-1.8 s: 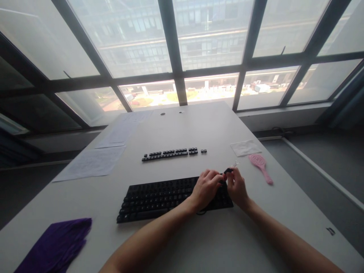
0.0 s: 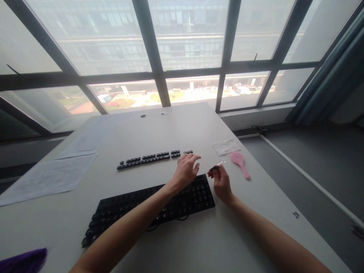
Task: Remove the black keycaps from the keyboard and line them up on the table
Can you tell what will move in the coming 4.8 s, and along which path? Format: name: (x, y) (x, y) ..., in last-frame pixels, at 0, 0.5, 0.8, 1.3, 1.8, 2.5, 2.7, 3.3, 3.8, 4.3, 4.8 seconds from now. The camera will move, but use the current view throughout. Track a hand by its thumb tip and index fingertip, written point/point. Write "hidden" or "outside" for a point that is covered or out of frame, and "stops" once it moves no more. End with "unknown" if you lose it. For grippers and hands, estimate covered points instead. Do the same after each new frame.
black wire keycap puller: (216, 167) (207, 175) (206, 180) (212, 171) (214, 169) (215, 167) (214, 167) (215, 167) (203, 179) (202, 183) (110, 204)
black keycap: hidden hidden hidden (208, 177) (210, 177) (195, 149) (194, 149) (194, 153) stops
left hand: (198, 165)/(201, 160) (201, 184)/(205, 179) (207, 185)/(205, 181) (207, 183)/(207, 179) (208, 182)/(210, 182) (196, 149)/(197, 143) (194, 151)/(196, 144) (190, 151)/(191, 144) (104, 196)/(109, 192) (97, 231)/(104, 220) (92, 224)/(101, 218)
right hand: (215, 170)/(212, 172) (210, 175)/(206, 180) (208, 179)/(205, 183) (212, 173)/(210, 176) (213, 171)/(213, 175) (214, 169)/(213, 172) (213, 169)/(212, 172) (214, 169)/(212, 173) (201, 185)/(199, 187) (197, 189)/(198, 190) (109, 211)/(108, 218)

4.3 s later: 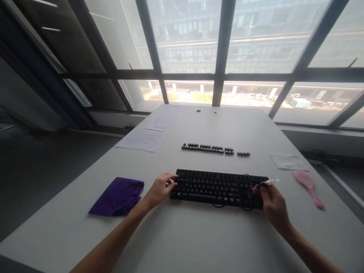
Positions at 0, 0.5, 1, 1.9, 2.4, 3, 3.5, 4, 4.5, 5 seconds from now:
black wire keycap puller: (266, 183) (189, 167) (189, 164) (190, 164) (191, 163) (190, 164) (190, 164) (185, 171) stops
wide black keycap: hidden hidden hidden (177, 176) (180, 150) stops
left hand: (176, 182)/(178, 177) (173, 176)/(177, 175) (178, 183)/(179, 180) (177, 176)/(178, 176) (182, 151)/(182, 148) (183, 151)/(181, 147) (180, 151)/(180, 150) (180, 177)/(183, 178) (183, 185)/(185, 182) (185, 182)/(186, 181)
right hand: (261, 186)/(258, 187) (188, 172)/(187, 176) (188, 167)/(187, 168) (189, 166)/(188, 169) (190, 165)/(188, 167) (189, 166)/(188, 168) (190, 167)/(188, 170) (187, 173)/(186, 178) (185, 180)/(181, 184) (188, 174)/(187, 180)

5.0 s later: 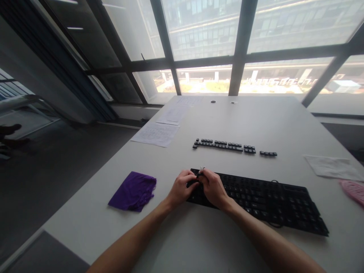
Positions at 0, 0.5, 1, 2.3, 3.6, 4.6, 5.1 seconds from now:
black wire keycap puller: (201, 172) (201, 172) (203, 170) (207, 165) (211, 164) (204, 173) (200, 175)
black keycap: hidden hidden (200, 179) (197, 155) (197, 147) stops
left hand: (198, 183)/(199, 182) (198, 182)/(198, 182) (200, 182)/(201, 180) (200, 155)/(201, 154) (200, 148)/(200, 145) (198, 176)/(201, 177) (197, 179)/(201, 181)
right hand: (201, 176)/(200, 182) (201, 176)/(201, 181) (204, 173)/(204, 179) (206, 168)/(205, 172) (209, 166)/(207, 168) (205, 176)/(204, 181) (204, 179)/(200, 183)

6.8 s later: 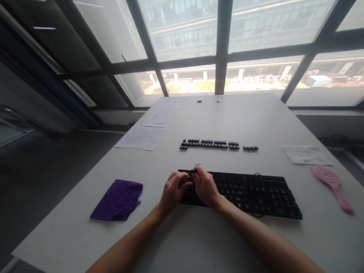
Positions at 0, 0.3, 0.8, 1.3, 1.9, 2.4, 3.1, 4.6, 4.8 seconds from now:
black wire keycap puller: (193, 170) (197, 166) (200, 164) (198, 164) (198, 164) (202, 163) (205, 162) (199, 170) (198, 171)
black keycap: (190, 177) (192, 177) (189, 156) (189, 148) stops
left hand: (190, 183)/(188, 176) (190, 183)/(192, 180) (190, 157)/(190, 157) (190, 150)/(190, 149) (189, 149)/(189, 148) (185, 150)/(184, 145) (186, 149)/(184, 145) (194, 184)/(196, 183) (194, 183)/(196, 178)
right hand: (194, 174)/(191, 177) (197, 169)/(195, 172) (199, 167)/(198, 170) (197, 167)/(196, 170) (197, 167)/(196, 169) (200, 166)/(199, 167) (204, 164)/(202, 166) (199, 175)/(198, 180) (199, 174)/(199, 180)

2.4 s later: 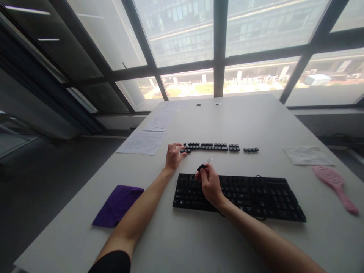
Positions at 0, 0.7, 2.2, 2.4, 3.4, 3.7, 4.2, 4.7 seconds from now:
black wire keycap puller: (202, 167) (206, 165) (199, 173) (199, 174) (205, 168) stops
black keycap: hidden hidden (197, 183) (195, 182) (193, 160) (194, 155) (192, 151) (193, 151)
left hand: (185, 153)/(185, 149) (186, 153)/(185, 148) (195, 187)/(197, 187) (195, 186)/(197, 181) (194, 159)/(193, 159) (194, 157)/(194, 156) (193, 153)/(193, 151) (192, 152)/(193, 151)
right hand: (201, 169)/(199, 171) (205, 167)/(202, 169) (200, 178)/(199, 183) (199, 177)/(200, 184) (204, 170)/(203, 171) stops

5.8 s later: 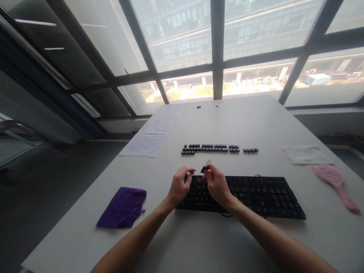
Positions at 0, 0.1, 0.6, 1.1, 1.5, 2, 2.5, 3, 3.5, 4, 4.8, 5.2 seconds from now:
black wire keycap puller: (205, 168) (201, 172) (201, 176) (200, 181) (205, 176) (208, 175) (211, 172) (210, 173) (214, 169) (208, 174) (206, 179) (210, 175)
black keycap: hidden hidden hidden hidden (202, 184) (202, 185) (196, 160) (196, 153) stops
left hand: (190, 174)/(195, 172) (192, 179)/(197, 179) (195, 190)/(199, 189) (200, 189)/(200, 190) (200, 188)/(201, 186) (200, 189)/(203, 185) (198, 161)/(197, 160) (197, 155)/(197, 154) (194, 153)/(194, 152) (199, 178)/(202, 180) (204, 190)/(204, 189) (204, 188)/(205, 182)
right hand: (205, 171)/(203, 172) (204, 175)/(201, 177) (199, 188)/(193, 190) (200, 185)/(198, 188) (202, 182)/(200, 185) (203, 178)/(204, 182) (206, 174)/(206, 178) (206, 174)/(206, 178) (209, 171)/(209, 175) (205, 178)/(207, 183) (205, 183)/(204, 186) (206, 179)/(207, 183)

